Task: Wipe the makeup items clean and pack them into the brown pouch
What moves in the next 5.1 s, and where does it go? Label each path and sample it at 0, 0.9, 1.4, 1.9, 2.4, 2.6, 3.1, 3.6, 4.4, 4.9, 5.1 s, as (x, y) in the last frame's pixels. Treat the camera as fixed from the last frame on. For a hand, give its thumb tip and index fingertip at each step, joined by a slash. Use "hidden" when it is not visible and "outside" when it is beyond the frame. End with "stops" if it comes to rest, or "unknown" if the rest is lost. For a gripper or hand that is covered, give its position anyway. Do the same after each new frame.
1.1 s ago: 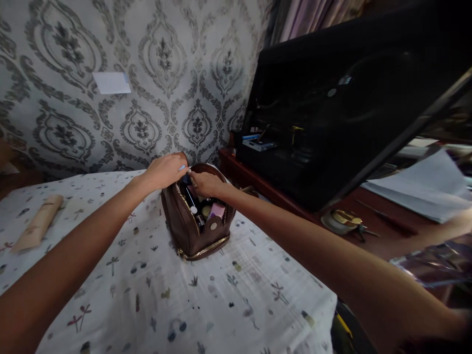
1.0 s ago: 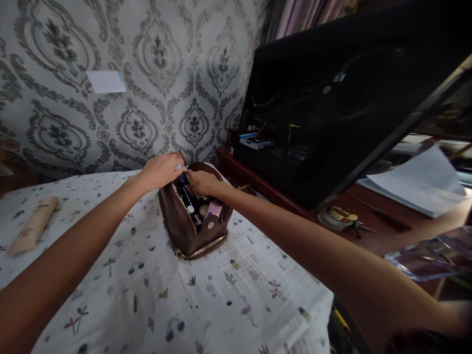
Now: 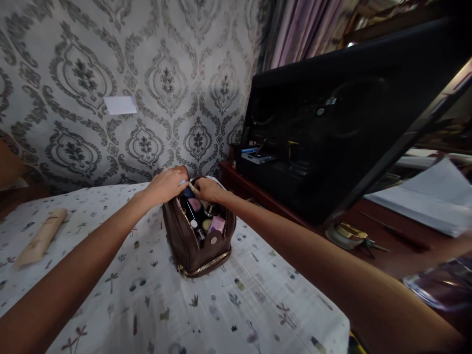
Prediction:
blue cloth: (183, 182) (183, 182) (182, 183) (182, 182) (183, 183) (181, 180) (130, 226) (91, 274) (94, 266) (46, 243) (43, 244)
slim beige makeup stick with dark tip: (192, 188) (195, 196) (198, 211) (200, 213) (201, 218) (201, 218) (200, 217) (197, 214) stops
left hand: (187, 181)/(184, 185) (187, 181)/(184, 186) (187, 181)/(183, 186) (186, 182)/(183, 186) (187, 182)/(184, 186) (186, 178)/(184, 182) (139, 218)/(142, 218) (100, 259)/(106, 258) (99, 260)/(107, 259) (52, 243)/(39, 237) (46, 248)/(43, 239)
right hand: (196, 194)/(195, 191) (195, 203)/(196, 198) (193, 200)/(192, 195) (195, 204)/(191, 197) (198, 212)/(196, 208) (197, 207)/(195, 206) (200, 212)/(197, 215) (189, 193)/(190, 190) (182, 189)/(181, 188) (133, 239)/(122, 240) (120, 280)/(108, 286)

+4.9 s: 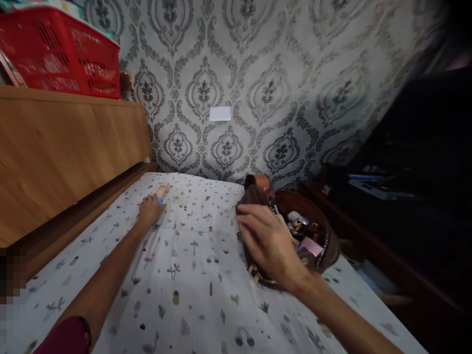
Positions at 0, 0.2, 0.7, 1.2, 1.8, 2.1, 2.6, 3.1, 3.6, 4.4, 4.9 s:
large beige makeup tube: (159, 195) (158, 196) (179, 264) (176, 265) (177, 264) (180, 267) (187, 271) (176, 279) (185, 286) (170, 290) (176, 292)
blue cloth: (160, 202) (158, 201) (146, 266) (208, 266) (155, 252) (163, 254) (174, 272) (175, 280) (175, 290) (141, 286) (141, 294)
left hand: (164, 203)/(158, 196) (160, 205)/(158, 198) (157, 268)/(170, 253) (213, 271)/(210, 259) (157, 246)/(157, 248) (170, 242)/(169, 243) (185, 253)/(178, 260) (163, 265)/(162, 263) (184, 268)/(178, 269) (151, 269)/(147, 273) (183, 281)/(177, 283)
right hand: (243, 224)/(232, 221) (217, 250)/(208, 250) (198, 275)/(195, 257) (201, 274)/(202, 270) (197, 279)/(199, 270) (198, 281)/(199, 269) (200, 287)/(201, 276) (189, 297)/(194, 282) (189, 298)/(198, 289) (186, 305)/(196, 295) (188, 305)/(192, 289)

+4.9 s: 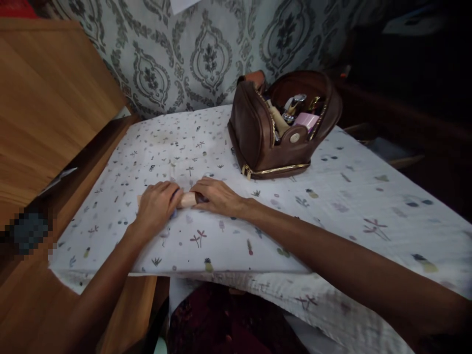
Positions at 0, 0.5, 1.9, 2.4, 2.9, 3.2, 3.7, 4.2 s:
large beige makeup tube: (177, 201) (172, 203) (177, 202) (158, 179) (182, 186) (181, 192) (179, 196) (181, 198)
blue cloth: (150, 209) (151, 212) (162, 209) (151, 204) (156, 186) (140, 188) (135, 196) (132, 198)
left hand: (180, 191)/(178, 196) (150, 191)/(150, 202) (172, 210)/(171, 194) (163, 192)/(156, 183) (145, 169)/(147, 159) (151, 168)/(156, 158) (148, 178)/(152, 177) (148, 180)/(154, 175)
right hand: (191, 208)/(193, 198) (189, 211)/(188, 197) (187, 203)/(192, 200) (181, 203)/(179, 184) (179, 199)/(177, 189) (181, 205)/(180, 196) (185, 210)/(180, 197) (181, 215)/(181, 199)

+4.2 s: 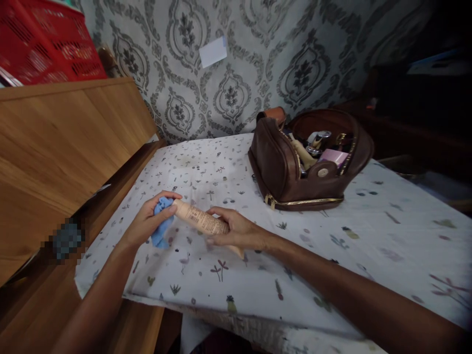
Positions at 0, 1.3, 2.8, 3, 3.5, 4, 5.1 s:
large beige makeup tube: (206, 224) (210, 214) (231, 218) (237, 217) (260, 218) (277, 223) (302, 134)
blue cloth: (162, 219) (187, 213) (216, 219) (218, 223) (216, 227) (212, 225) (218, 230)
left hand: (178, 204)/(181, 198) (179, 171)/(192, 181) (227, 198)/(224, 203) (231, 211)/(226, 206) (234, 210)/(229, 212) (226, 198)/(224, 201) (237, 210)/(238, 215)
right hand: (206, 242)/(204, 224) (216, 214)/(198, 238) (225, 190)/(230, 191) (236, 188)/(242, 188) (299, 207)/(292, 189) (326, 246)/(306, 213) (307, 139)/(309, 128)

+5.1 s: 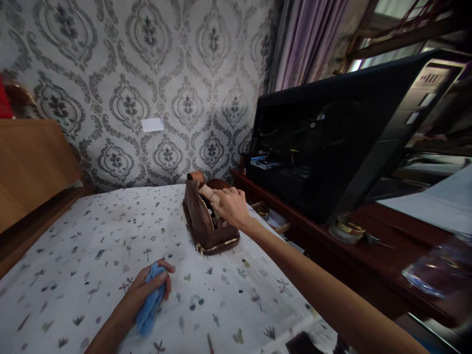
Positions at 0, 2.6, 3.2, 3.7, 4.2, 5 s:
brown leather makeup pouch: (211, 219) (211, 219) (211, 219) (219, 220) stops
blue cloth: (151, 298) (127, 257) (126, 262) stops
left hand: (169, 270)/(171, 273) (139, 258)/(130, 245) (162, 225)/(155, 210) (203, 186)/(202, 180) (206, 187)/(204, 181) (205, 187)/(205, 187)

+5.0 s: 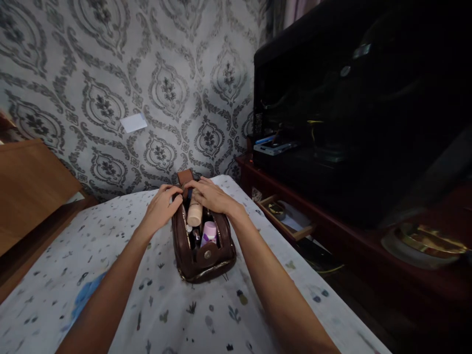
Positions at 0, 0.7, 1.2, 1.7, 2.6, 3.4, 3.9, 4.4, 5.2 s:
left hand: (179, 195)/(183, 194) (186, 198)/(185, 195) (192, 200)/(188, 192) (181, 193)/(185, 192) (177, 194)/(184, 194) (178, 195)/(179, 186) (176, 194)/(172, 187) (185, 167)/(185, 173) (189, 180)/(193, 176)

